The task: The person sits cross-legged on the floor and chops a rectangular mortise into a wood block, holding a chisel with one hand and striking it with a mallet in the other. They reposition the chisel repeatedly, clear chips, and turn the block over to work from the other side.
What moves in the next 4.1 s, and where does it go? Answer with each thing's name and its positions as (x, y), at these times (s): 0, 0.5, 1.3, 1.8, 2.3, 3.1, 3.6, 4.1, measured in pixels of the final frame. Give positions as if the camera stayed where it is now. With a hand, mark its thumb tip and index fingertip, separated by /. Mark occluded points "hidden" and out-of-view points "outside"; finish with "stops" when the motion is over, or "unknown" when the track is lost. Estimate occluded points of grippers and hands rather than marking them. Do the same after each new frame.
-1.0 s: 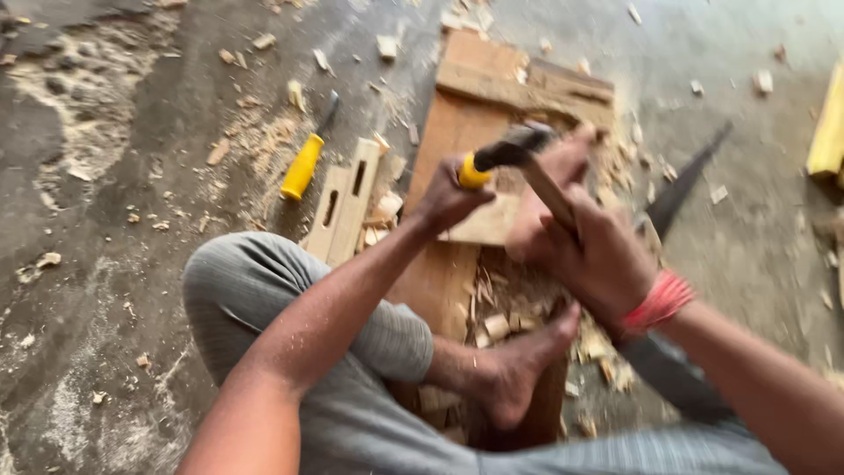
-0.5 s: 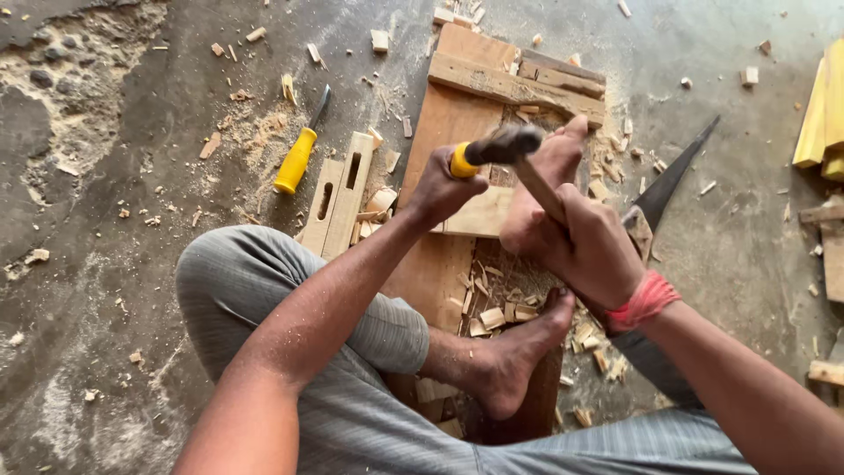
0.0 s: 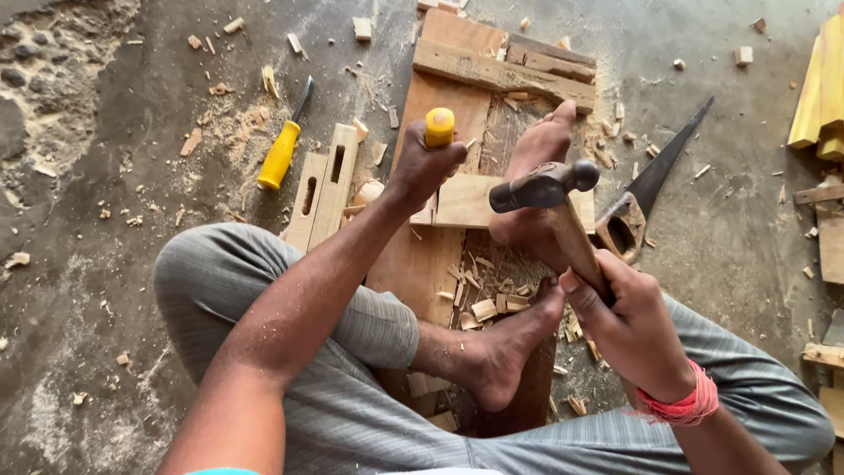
ball-peen hammer with wooden handle: (564, 224) (567, 241) (662, 144) (571, 123) (523, 163) (763, 232) (633, 195) (570, 212)
wide chisel with yellow handle: (437, 140) (443, 150) (453, 187) (449, 189) (447, 192) (452, 197) (436, 176) (366, 148)
left hand: (464, 148)/(458, 153) (469, 163)/(463, 166) (472, 199)/(466, 195) (470, 204)/(464, 201) (474, 209)/(466, 202) (475, 216)/(464, 211) (458, 192)/(453, 182) (351, 121)/(345, 120)
right hand: (564, 279)/(570, 286) (568, 295)/(570, 294) (626, 229)/(622, 239) (567, 169)/(567, 153) (572, 221)/(577, 190) (520, 138)/(517, 137) (598, 261)/(596, 273) (563, 249)/(556, 246)

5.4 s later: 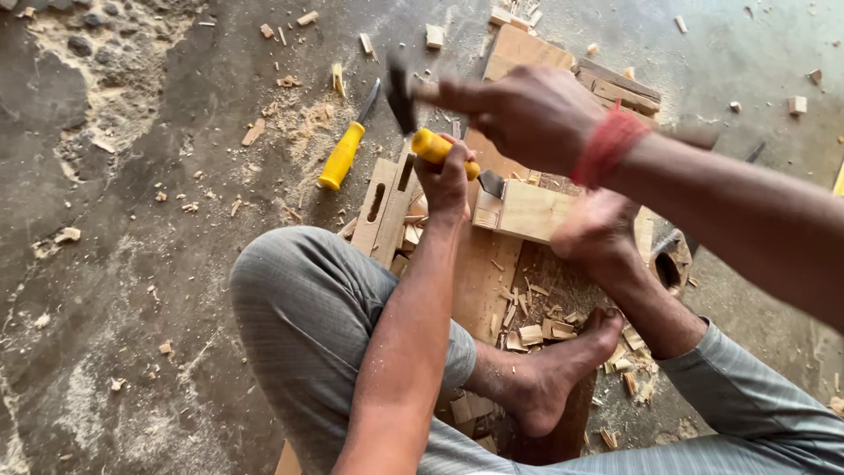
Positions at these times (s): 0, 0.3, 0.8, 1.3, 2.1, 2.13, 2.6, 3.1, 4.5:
ball-peen hammer with wooden handle: (462, 99) (399, 10) (482, 64) (449, 76) (472, 106) (464, 97) (474, 55) (365, 1) (459, 145)
wide chisel with yellow handle: (458, 161) (464, 160) (463, 153) (465, 169) (476, 161) (475, 153) (476, 156) (487, 153) (478, 193)
left hand: (463, 142)/(455, 139) (469, 143)/(464, 142) (462, 138)/(450, 133) (466, 146)/(458, 145) (471, 147)/(458, 145) (468, 145)/(454, 143) (480, 137)/(470, 133) (494, 136)/(488, 134) (482, 176)/(475, 169)
right hand: (466, 112)/(431, 85) (438, 47)/(390, 35) (498, 98)/(483, 43) (477, 107)/(458, 58) (482, 120)/(478, 106) (479, 117)/(471, 99) (490, 87)/(489, 48) (474, 40)/(457, 19) (485, 145)/(487, 131)

